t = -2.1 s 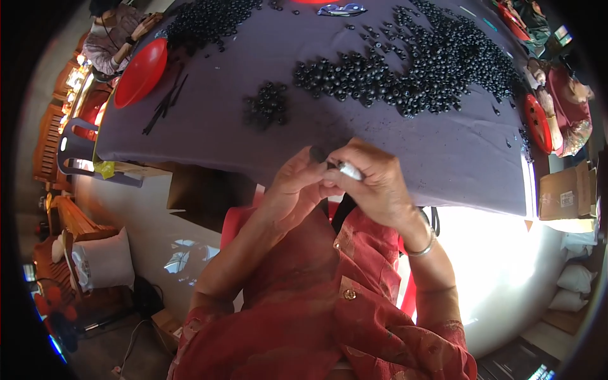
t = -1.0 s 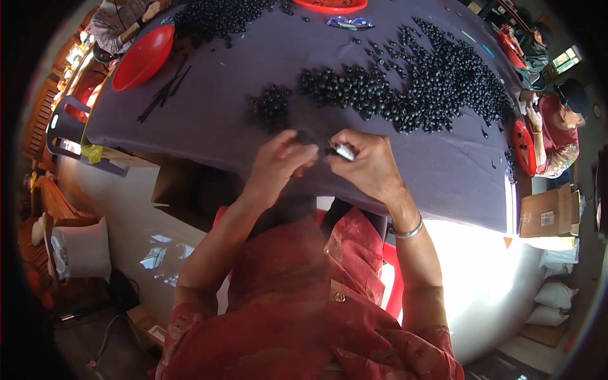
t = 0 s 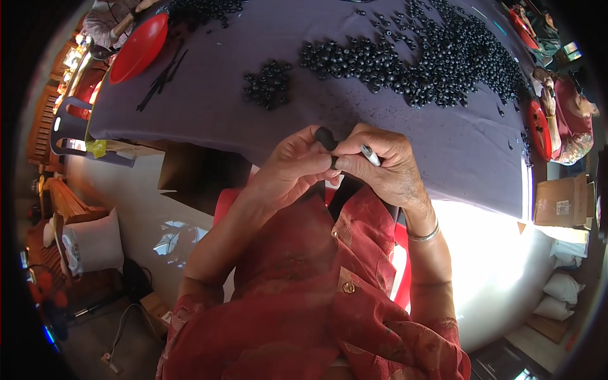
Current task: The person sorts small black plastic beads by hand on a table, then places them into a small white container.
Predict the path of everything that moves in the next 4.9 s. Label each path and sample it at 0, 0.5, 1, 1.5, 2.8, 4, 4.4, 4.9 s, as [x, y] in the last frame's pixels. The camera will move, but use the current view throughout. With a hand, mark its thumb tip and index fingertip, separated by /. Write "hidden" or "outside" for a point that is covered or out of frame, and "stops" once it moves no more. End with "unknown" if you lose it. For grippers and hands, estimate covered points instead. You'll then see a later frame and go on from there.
small knife with blue handle and white wrap: [371, 157] [364, 160] [359, 165] [364, 159] [333, 148] [381, 91] [356, 138] [361, 157]
small black plastic bead: [333, 162] [332, 157] [333, 160] [332, 155] [323, 138] hidden hidden hidden
small black plastic bead: hidden hidden hidden hidden hidden hidden [339, 136] [339, 151]
left hand: [328, 156]/[331, 143] [326, 155]/[330, 139] [324, 151]/[329, 131] [327, 148]/[331, 138] [317, 139]/[322, 123] [265, 99]/[257, 95] [319, 133]/[316, 124] [328, 145]/[332, 136]
right hand: [336, 164]/[336, 158] [330, 167]/[335, 154] [326, 169]/[335, 152] [333, 162]/[336, 155] [335, 153]/[336, 130] [371, 95]/[386, 94] [353, 134]/[353, 121] [338, 157]/[340, 141]

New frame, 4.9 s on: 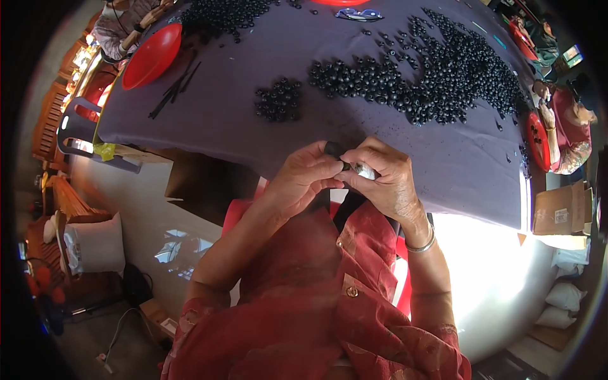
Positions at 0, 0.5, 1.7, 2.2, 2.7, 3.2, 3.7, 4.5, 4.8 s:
small knife with blue handle and white wrap: [366, 172] [369, 174] [380, 155] [344, 164] [350, 156] [345, 169] [343, 166] [368, 168] [381, 126]
small black plastic bead: [345, 166] [342, 167] [337, 161] [329, 153] [338, 160] [336, 160] [334, 158] hidden hidden
left hand: [335, 160]/[339, 152] [334, 164]/[340, 154] [328, 156]/[332, 151] [318, 148]/[323, 142] [330, 156]/[335, 151] [326, 152]/[332, 149] [325, 151]/[329, 149] [340, 167]/[345, 161] [312, 143]/[306, 133]
right hand: [344, 172]/[347, 157] [341, 173]/[344, 161] [359, 155]/[362, 139] [341, 171]/[344, 150] [349, 160]/[348, 146] [349, 175]/[350, 161] [348, 172]/[347, 155] [343, 168]/[346, 172] [372, 134]/[381, 132]

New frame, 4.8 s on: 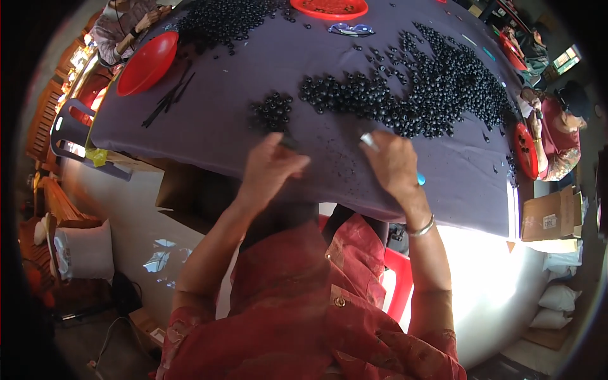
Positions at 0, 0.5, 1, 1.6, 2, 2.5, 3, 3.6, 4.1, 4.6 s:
small knife with blue handle and white wrap: [369, 141] [361, 109] [366, 180] [347, 198] [345, 196] [350, 192] [365, 187] [367, 182] [341, 194] [343, 198]
left hand: [301, 158]/[295, 147] [277, 136]/[269, 132] [326, 176]/[336, 173] [321, 199]/[333, 188] [322, 184]/[329, 173] [320, 194]/[327, 177] [329, 186]/[332, 175] [322, 188]/[327, 172] [314, 186]/[319, 163] [316, 187]/[321, 172]
right hand: [359, 148]/[369, 146] [358, 117]/[367, 115] [336, 186]/[338, 174] [331, 205]/[334, 194] [335, 199]/[340, 188] [330, 204]/[332, 200] [336, 193]/[333, 186] [342, 184]/[338, 182] [323, 200]/[332, 190] [325, 205]/[332, 194]

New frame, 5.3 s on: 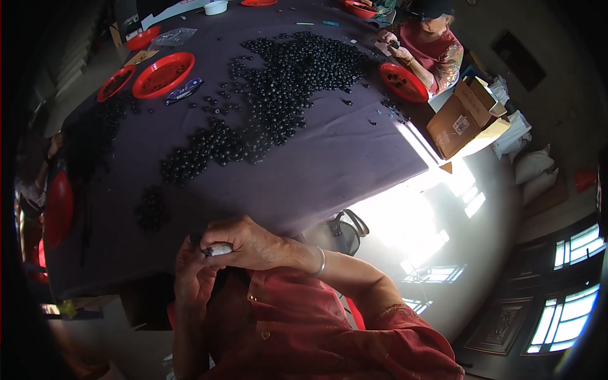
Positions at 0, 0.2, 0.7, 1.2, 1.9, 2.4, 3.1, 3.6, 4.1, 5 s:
small knife with blue handle and white wrap: [221, 249] [221, 249] [221, 246] [223, 241] [244, 216] [221, 250] [219, 226] [222, 256] [221, 254] [261, 185]
left hand: [203, 249]/[202, 238] [203, 249]/[202, 238] [204, 249]/[204, 236] [206, 252]/[202, 238] [200, 248]/[199, 235] [193, 250]/[193, 237] [203, 248]/[202, 239] [211, 257]/[208, 231] [208, 253]/[206, 229] [171, 231]/[161, 228]
right hand: [209, 263]/[208, 251] [209, 263]/[208, 251] [210, 261]/[210, 253] [210, 255]/[213, 257] [225, 227]/[223, 221] [220, 258]/[212, 241] [219, 237]/[211, 226] [211, 266]/[215, 259] [211, 259]/[211, 255] [253, 192]/[258, 185]

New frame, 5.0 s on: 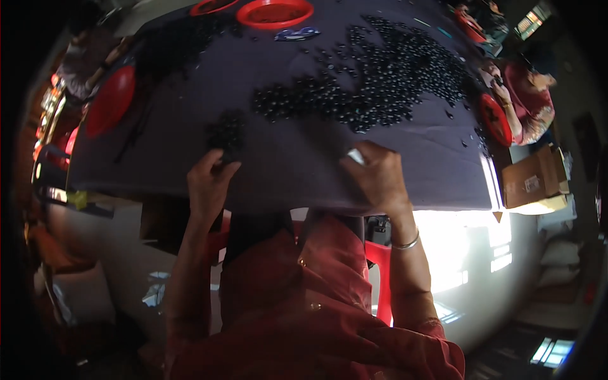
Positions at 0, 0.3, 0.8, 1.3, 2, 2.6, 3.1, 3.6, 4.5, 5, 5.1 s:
small knife with blue handle and white wrap: [357, 157] [329, 125] [290, 114] [289, 183] [292, 196] [292, 209] [293, 203] [317, 185] [289, 192] [284, 187] [282, 181]
left hand: [237, 164]/[227, 157] [226, 147]/[215, 140] [240, 163]/[238, 166] [277, 180]/[275, 164] [269, 195]/[276, 171] [271, 201]/[277, 180] [270, 195]/[278, 170] [285, 190]/[291, 172] [263, 179]/[267, 173] stops
right hand: [346, 160]/[354, 155] [324, 130]/[330, 127] [296, 118]/[296, 115] [287, 187]/[293, 177] [279, 204]/[288, 193] [279, 211]/[289, 201] [277, 209]/[284, 197] [293, 191]/[289, 193] [286, 204]/[286, 182] [283, 196]/[281, 176] [283, 186]/[280, 170]

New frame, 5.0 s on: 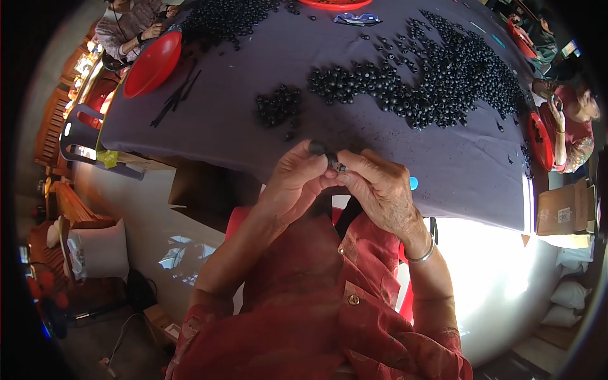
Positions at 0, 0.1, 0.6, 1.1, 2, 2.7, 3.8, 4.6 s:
small knife with blue handle and white wrap: [343, 169] [341, 162] [368, 164] [376, 122] [354, 178] [359, 190] [379, 174] [351, 184]
left hand: [322, 156]/[326, 152] [324, 156]/[328, 151] [335, 160]/[341, 159] [312, 151]/[304, 143] [333, 167]/[341, 159] [336, 181]/[347, 164] [336, 174]/[342, 165] [328, 165]/[333, 159]
right hand: [340, 178]/[342, 158] [341, 168]/[340, 151] [350, 165]/[346, 157] [363, 127]/[372, 131] [344, 179]/[348, 175] [338, 191]/[351, 187] [352, 174]/[348, 174] [341, 194]/[348, 168]

